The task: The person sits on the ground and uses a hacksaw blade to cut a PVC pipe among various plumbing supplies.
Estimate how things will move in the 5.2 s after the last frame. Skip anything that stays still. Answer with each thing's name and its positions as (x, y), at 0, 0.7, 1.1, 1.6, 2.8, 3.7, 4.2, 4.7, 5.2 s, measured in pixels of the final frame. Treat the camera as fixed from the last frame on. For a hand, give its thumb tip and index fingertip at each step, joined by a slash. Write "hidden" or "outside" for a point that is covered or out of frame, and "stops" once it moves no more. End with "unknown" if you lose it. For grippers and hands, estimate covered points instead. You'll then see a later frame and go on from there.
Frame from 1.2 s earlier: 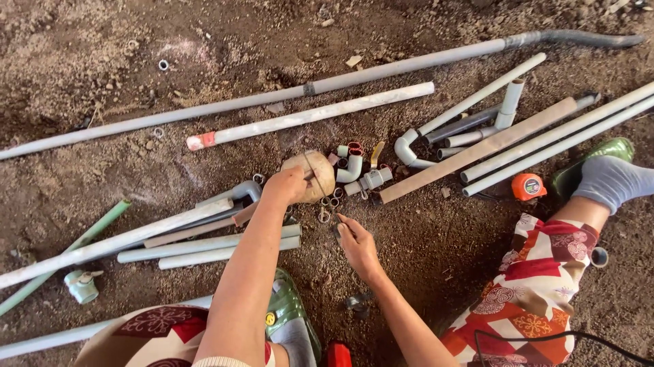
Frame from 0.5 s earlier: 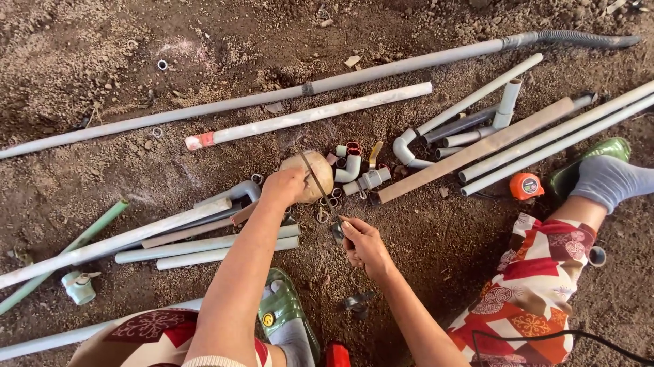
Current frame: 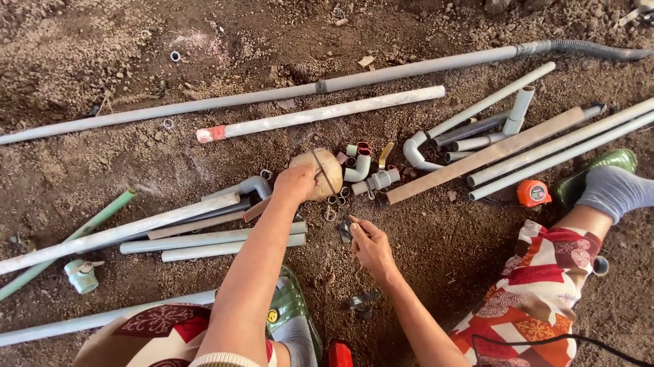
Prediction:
hacksaw blade: (330, 186) (319, 172) (334, 200) (335, 193) (337, 208) (337, 192) (325, 176) (312, 164) (337, 205)
right hand: (355, 225)/(347, 220) (332, 199)/(333, 194) (355, 245)/(351, 235) (362, 233)/(355, 228) (361, 246)/(351, 251) (364, 236)/(365, 228) (346, 211)/(345, 219) (331, 193)/(335, 202) (354, 250)/(358, 254)

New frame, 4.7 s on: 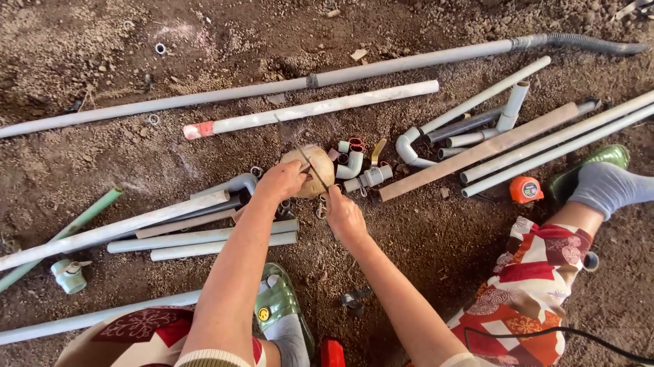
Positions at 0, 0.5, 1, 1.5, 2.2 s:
hacksaw blade: (309, 163) (334, 204) (335, 193) (353, 198) (327, 185)
right hand: (327, 193)/(331, 202) (350, 250)/(354, 255) (358, 238)/(363, 235) (371, 237)/(371, 238) (355, 225)/(359, 231)

